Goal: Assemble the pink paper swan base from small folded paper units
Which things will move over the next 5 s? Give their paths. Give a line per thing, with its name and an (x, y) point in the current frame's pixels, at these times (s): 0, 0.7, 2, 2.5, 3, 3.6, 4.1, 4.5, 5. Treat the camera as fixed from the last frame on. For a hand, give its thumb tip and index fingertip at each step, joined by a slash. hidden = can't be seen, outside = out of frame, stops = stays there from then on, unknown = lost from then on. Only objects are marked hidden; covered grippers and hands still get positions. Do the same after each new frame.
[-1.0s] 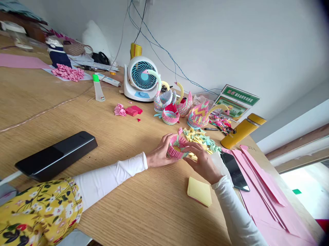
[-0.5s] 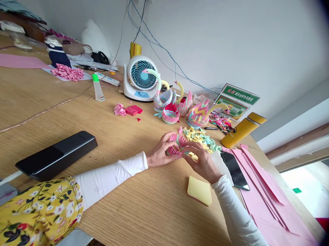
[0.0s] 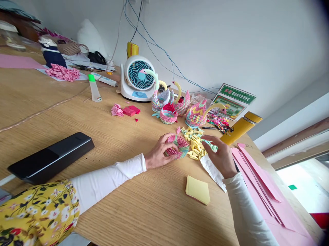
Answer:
pink and green paper swan base: (177, 146) (179, 147) (178, 147) (178, 148) (179, 151) (179, 151) (179, 152) (179, 153) (179, 149)
small folded pink paper unit: hidden hidden (191, 131) (187, 134) (183, 137) (179, 141) (181, 140) (183, 144) hidden
left hand: (178, 157)/(178, 152) (178, 159)/(178, 155) (180, 158)/(174, 133) (181, 161)/(172, 132) unknown
right hand: (204, 143)/(201, 138) (185, 130)/(181, 128) (193, 132)/(193, 133) (189, 148)/(183, 143) (182, 156)/(183, 145) (180, 142)/(179, 143) (181, 140)/(182, 147) (184, 144)/(182, 146) (185, 143)/(183, 145)

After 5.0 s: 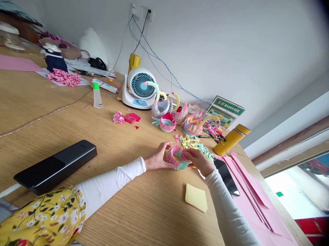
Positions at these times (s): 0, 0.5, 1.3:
pink and green paper swan base: (178, 157) (177, 150) (179, 138)
left hand: (175, 167)/(174, 144) (181, 165)/(170, 135) (181, 147)/(178, 128)
right hand: (184, 152)/(181, 154) (184, 135)/(183, 137) (185, 148)/(184, 150)

